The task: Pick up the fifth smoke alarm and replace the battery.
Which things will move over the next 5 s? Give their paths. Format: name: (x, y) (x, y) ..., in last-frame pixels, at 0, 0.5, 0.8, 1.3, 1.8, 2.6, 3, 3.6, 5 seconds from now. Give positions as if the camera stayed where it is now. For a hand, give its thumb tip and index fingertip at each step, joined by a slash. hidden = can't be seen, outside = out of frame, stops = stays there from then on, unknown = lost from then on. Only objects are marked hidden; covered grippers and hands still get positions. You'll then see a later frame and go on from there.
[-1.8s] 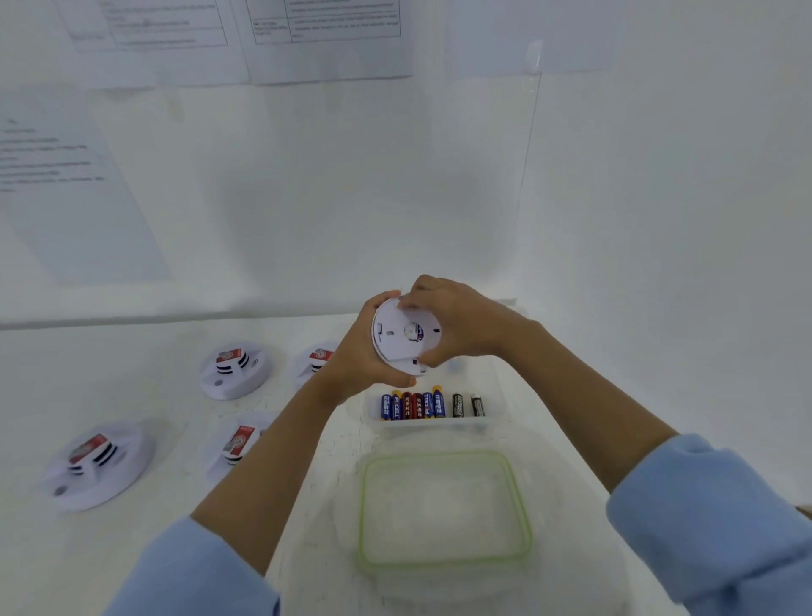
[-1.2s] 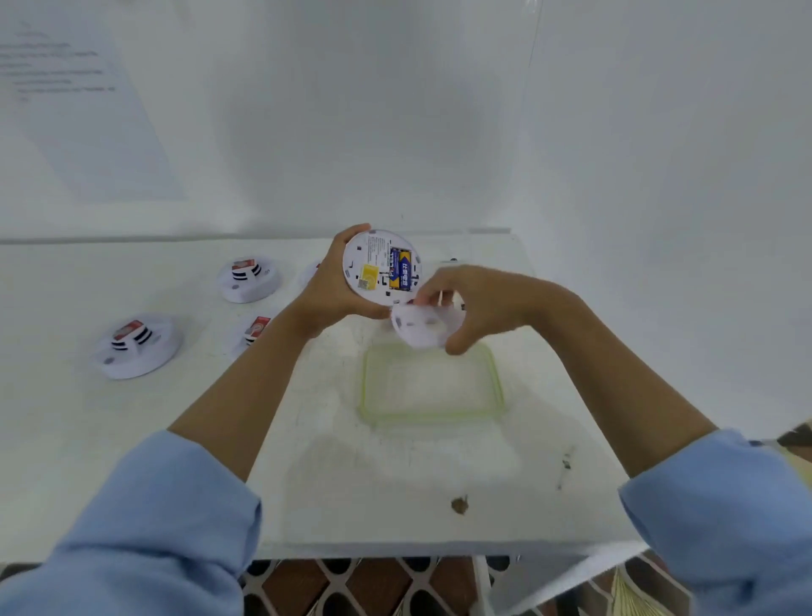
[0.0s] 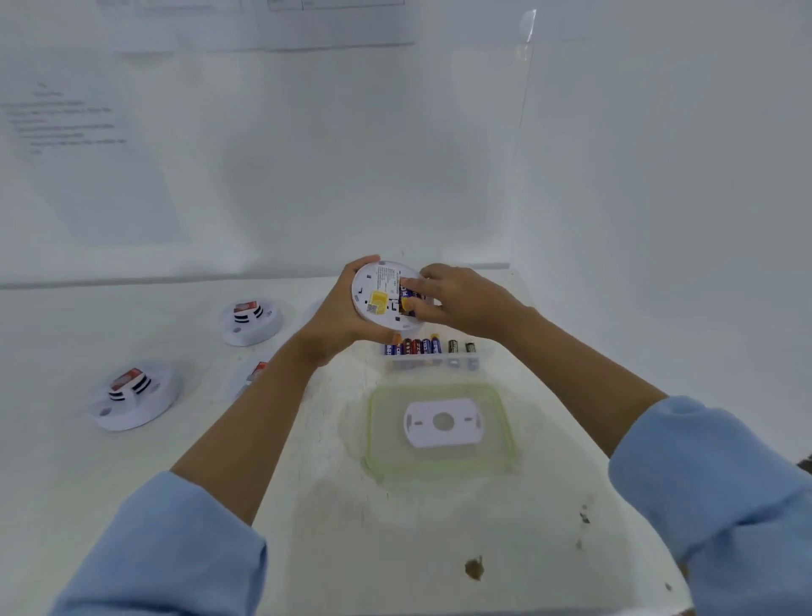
white round smoke alarm: (390, 297) (400, 288) (390, 286) (395, 286) (396, 284) (386, 275) (385, 276) (388, 274) (393, 275)
blue and yellow battery: (405, 298) (414, 292) (449, 324) (447, 349) stops
blue and yellow battery: (411, 311) (424, 286) (412, 285) (415, 286) (416, 285) (454, 346) stops
blue and yellow battery: hidden hidden hidden hidden hidden hidden (444, 300) (430, 242) (412, 275)
left hand: (396, 347)/(385, 266) (408, 333)/(393, 260) (396, 331)/(384, 259) (402, 331)/(388, 257) (404, 329)/(390, 256) (393, 318)/(378, 249) (392, 317)/(378, 251) (393, 314)/(381, 247) (401, 317)/(387, 249)
right hand: (407, 301)/(404, 283) (408, 312)/(407, 277) (448, 349)/(444, 309) (409, 271)/(416, 265) (405, 278)/(420, 271) (446, 307)/(449, 296) (452, 298)/(435, 301) (425, 253)/(424, 230) (458, 303)/(442, 287)

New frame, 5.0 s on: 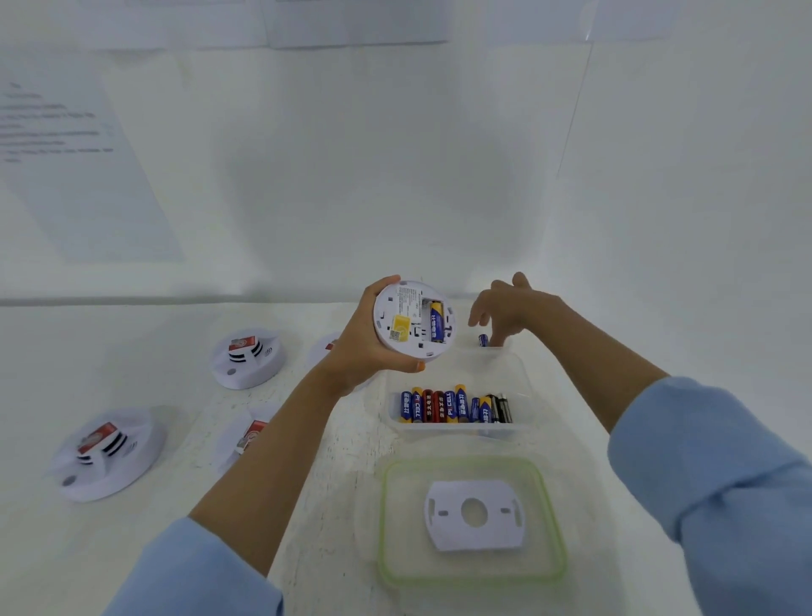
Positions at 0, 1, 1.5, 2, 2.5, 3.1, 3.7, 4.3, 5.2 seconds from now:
white round smoke alarm: (415, 320) (424, 329) (416, 365) (400, 416) (387, 427) (414, 350) (423, 330) (400, 328) (147, 341)
white mounting plate: (475, 513) (475, 513) (475, 513) (471, 510) (524, 440) (420, 349) (429, 326) (413, 327) hidden
blue and yellow battery: (438, 321) (448, 326) (443, 369) (429, 421) (419, 429) hidden hidden hidden hidden
blue and yellow battery: (483, 340) (437, 329) (428, 373) (413, 433) (402, 449) hidden hidden hidden hidden
left hand: (423, 374)/(408, 288) (432, 385)/(419, 295) (418, 428)/(415, 325) (404, 498)/(395, 363) (400, 517)/(382, 372) (421, 415)/(414, 308) (433, 395)/(423, 293) (429, 373)/(399, 282) (130, 354)/(138, 312)
right hand: (486, 344)/(467, 323) (439, 349)/(438, 327) (447, 365)/(444, 339) (481, 554)/(462, 461) (537, 478)/(522, 409) (421, 382)/(408, 312) (433, 354)/(416, 300) (404, 339)/(400, 290) (136, 368)/(167, 313)

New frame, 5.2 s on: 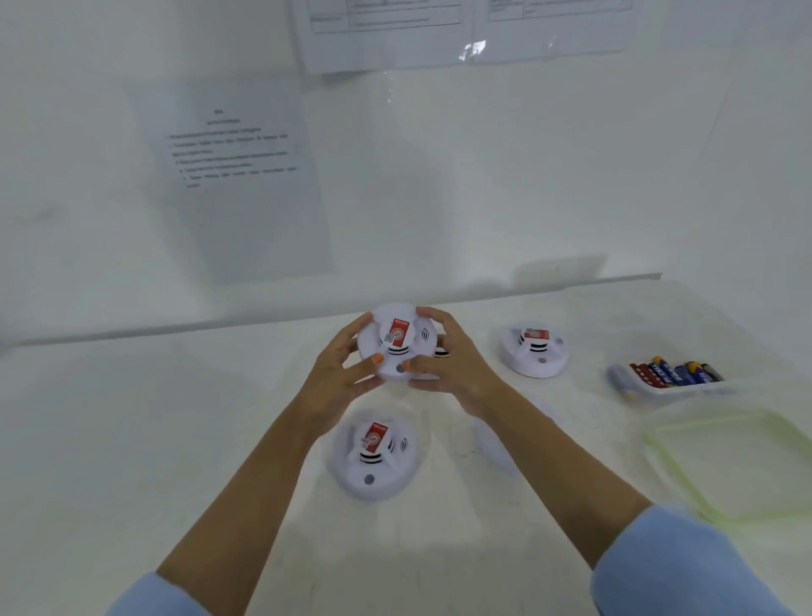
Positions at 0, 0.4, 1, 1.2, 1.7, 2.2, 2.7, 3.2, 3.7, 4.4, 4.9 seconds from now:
white round smoke alarm: (397, 340) (332, 347) (318, 358) stops
left hand: (382, 355)/(377, 315) (323, 359)/(316, 324) (308, 368)/(307, 334) stops
right hand: (401, 366)/(410, 313) (332, 368)/(344, 325) (321, 378)/(336, 338) (319, 379)/(333, 338) (326, 370)/(332, 339) (333, 368)/(331, 339) stops

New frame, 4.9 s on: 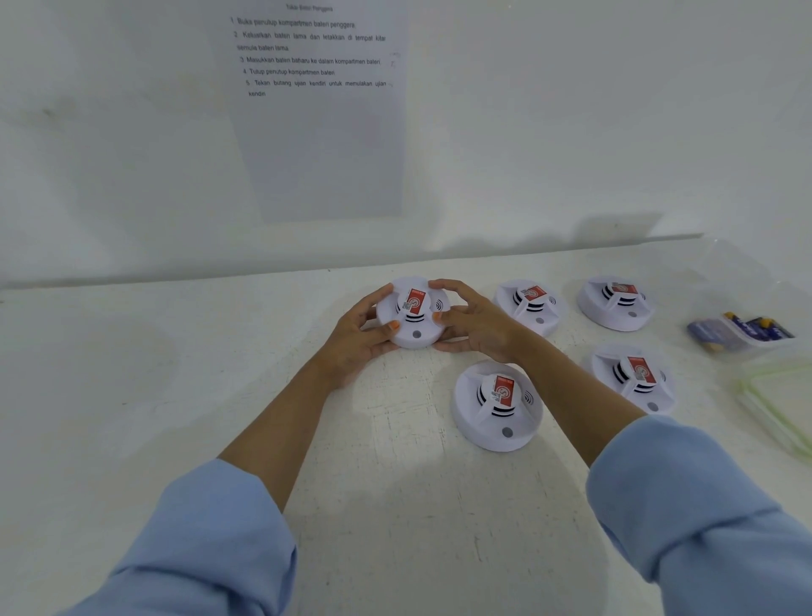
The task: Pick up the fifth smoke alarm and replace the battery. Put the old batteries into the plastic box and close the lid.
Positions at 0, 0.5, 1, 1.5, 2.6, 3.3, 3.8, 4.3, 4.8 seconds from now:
white round smoke alarm: (414, 312) (418, 316) (414, 330) stops
clear lid with green rim: (787, 404) (787, 404) (787, 404) (787, 404) (787, 404) (787, 404) outside (810, 274) (712, 237)
left hand: (398, 322)/(396, 287) (410, 325)/(404, 290) (406, 334)/(395, 304) (444, 302)/(436, 265) (743, 335)/(721, 295) (748, 427)/(770, 408) (768, 424)/outside (767, 277)/(773, 249) (688, 245)/(677, 224)
right hand: (432, 320)/(425, 289) (438, 321)/(432, 292) (436, 329)/(429, 304) (468, 304)/(459, 284) (784, 318)/(754, 290) outside outside outside (775, 236)/(758, 219)

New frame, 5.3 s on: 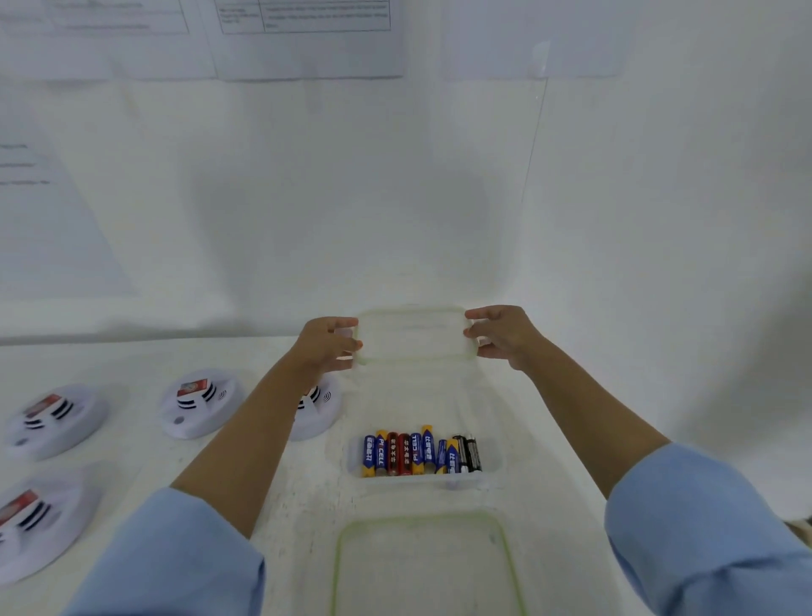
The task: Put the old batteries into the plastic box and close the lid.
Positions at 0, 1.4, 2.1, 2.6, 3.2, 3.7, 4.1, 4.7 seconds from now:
clear lid with green rim: (414, 335) (411, 344) (414, 343) (415, 347) (410, 354) stops
left hand: (360, 348)/(358, 324) (364, 347)/(347, 315) (412, 374)/(412, 308) (402, 383)/(410, 315) (405, 353)/(409, 344) (380, 416)/(393, 403) (360, 555)/(378, 527) outside/(342, 611)
right hand: (465, 336)/(463, 319) (464, 345)/(464, 321) (439, 325)/(435, 274) (411, 323)/(399, 303) (429, 321)/(418, 305) (476, 425)/(449, 399) (519, 542)/(487, 501) outside/(510, 587)

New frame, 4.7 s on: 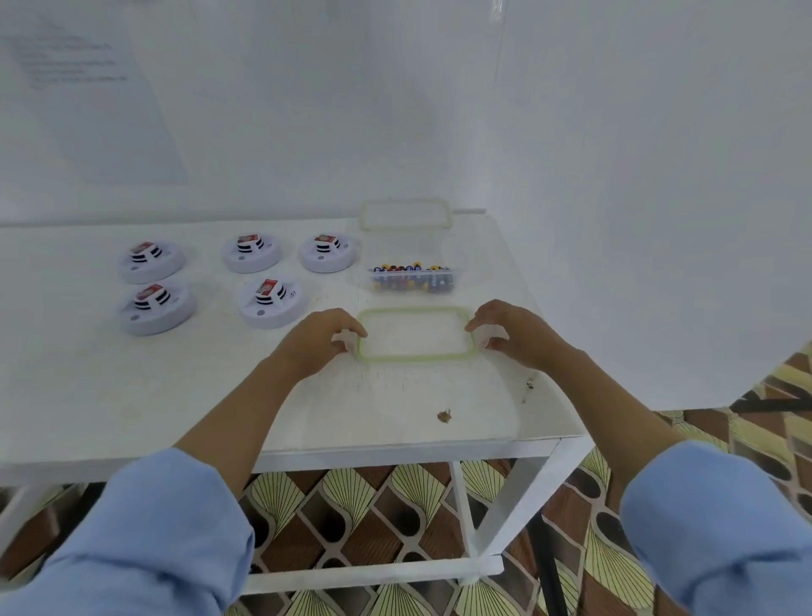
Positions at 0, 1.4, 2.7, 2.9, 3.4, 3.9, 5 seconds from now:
clear lid with green rim: (416, 334) (410, 263) (411, 260) (413, 262) (411, 264) (409, 264) (408, 251)
clear plastic box of batteries: (414, 265) (414, 265) (414, 265) (414, 265) (412, 286) (409, 285) (408, 271)
left hand: (346, 348)/(364, 339) (359, 253)/(359, 253) (397, 267)/(393, 231) (406, 298)/(406, 238) (406, 296)/(401, 240) (391, 299)/(372, 249) (379, 278)/(372, 237)
right hand: (489, 346)/(466, 331) (454, 253)/(455, 253) (427, 242)/(424, 217) (398, 254)/(390, 229) (400, 252)/(394, 228) (426, 293)/(425, 258) (428, 269)/(423, 242)

